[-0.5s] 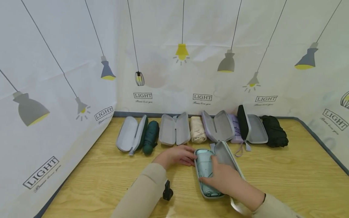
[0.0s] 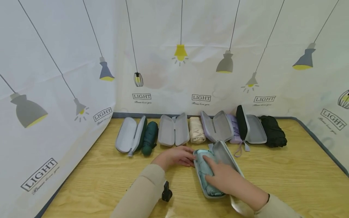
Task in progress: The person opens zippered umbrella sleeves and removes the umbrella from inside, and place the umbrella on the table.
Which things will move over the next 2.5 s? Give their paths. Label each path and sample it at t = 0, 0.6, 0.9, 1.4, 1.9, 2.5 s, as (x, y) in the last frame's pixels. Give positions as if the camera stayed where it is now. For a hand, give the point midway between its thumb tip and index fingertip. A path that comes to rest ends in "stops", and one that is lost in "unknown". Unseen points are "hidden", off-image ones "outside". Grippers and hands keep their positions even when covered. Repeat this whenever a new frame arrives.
light blue folded umbrella: (208, 172) (211, 172) (210, 172) (211, 165) (236, 155) (236, 168)
light blue zippered umbrella case with gray lining: (219, 168) (220, 168) (220, 168) (210, 171) (209, 170) (201, 168)
left hand: (196, 154) (196, 154) (196, 154) (192, 150) (186, 147) (185, 143)
right hand: (203, 163) (202, 166) (201, 167) (203, 159) (225, 148) (225, 161)

